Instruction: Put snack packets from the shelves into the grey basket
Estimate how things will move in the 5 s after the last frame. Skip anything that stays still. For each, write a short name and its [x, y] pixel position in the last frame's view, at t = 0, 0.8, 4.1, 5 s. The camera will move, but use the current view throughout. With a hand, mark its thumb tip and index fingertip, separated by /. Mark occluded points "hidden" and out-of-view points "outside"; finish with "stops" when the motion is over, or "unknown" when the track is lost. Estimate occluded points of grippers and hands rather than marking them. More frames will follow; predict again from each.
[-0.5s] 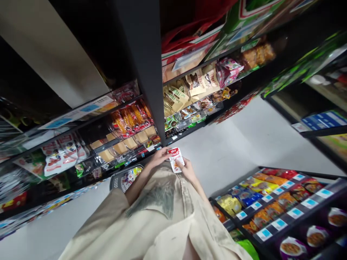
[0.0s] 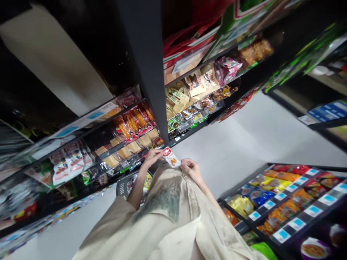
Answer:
red and white snack packet: [171, 157] [157, 142] hidden hidden
left hand: [164, 152]/[165, 153] [155, 139]/[157, 137] [166, 218]/[163, 222] [166, 222]/[166, 224]
right hand: [181, 163]/[181, 162] [189, 163]/[188, 163] [152, 189]/[149, 179] [148, 192]/[148, 190]

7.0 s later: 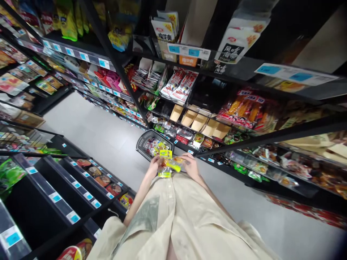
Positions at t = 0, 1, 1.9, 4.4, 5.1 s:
bunch of yellow snack packets: [168, 163] [174, 161] [194, 157] hidden [200, 138]
left hand: [164, 158]/[163, 157] [178, 163]/[174, 156] [186, 164]/[189, 156] [170, 183]/[171, 188] [168, 186]/[161, 183]
right hand: [180, 159]/[178, 159] [175, 158]/[175, 154] [193, 164]/[191, 157] unknown

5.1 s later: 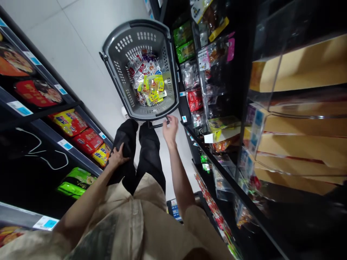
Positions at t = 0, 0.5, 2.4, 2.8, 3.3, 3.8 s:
left hand: [130, 157]/[122, 144] [125, 144]/[118, 134] unknown
right hand: [166, 121]/[167, 116] [142, 106]/[145, 101] outside unknown

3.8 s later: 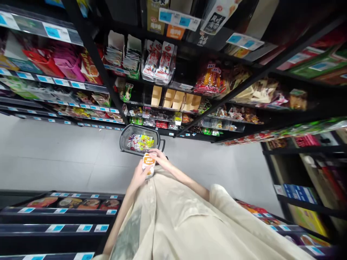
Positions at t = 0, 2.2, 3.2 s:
left hand: [150, 165]/[148, 159] [166, 158]/[166, 158] [133, 156]/[135, 157]

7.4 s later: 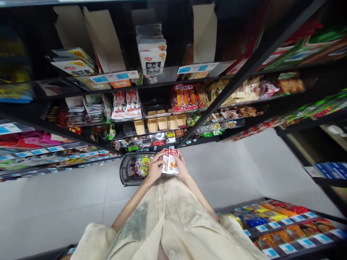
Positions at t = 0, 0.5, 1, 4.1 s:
left hand: [164, 162]/[168, 167] [172, 165]/[171, 161] [167, 169]/[168, 166] [156, 197]/[158, 193]
right hand: [172, 153]/[173, 153] [172, 154]/[178, 148] [172, 166]/[176, 165] [162, 177]/[159, 174]

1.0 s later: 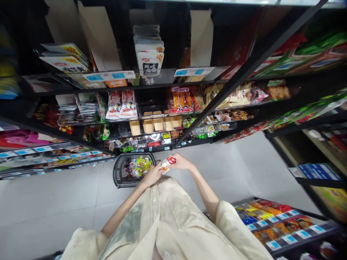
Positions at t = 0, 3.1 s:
left hand: [162, 171]/[163, 168] [150, 198]/[152, 194]
right hand: [167, 168]/[171, 166] [157, 178]/[153, 175]

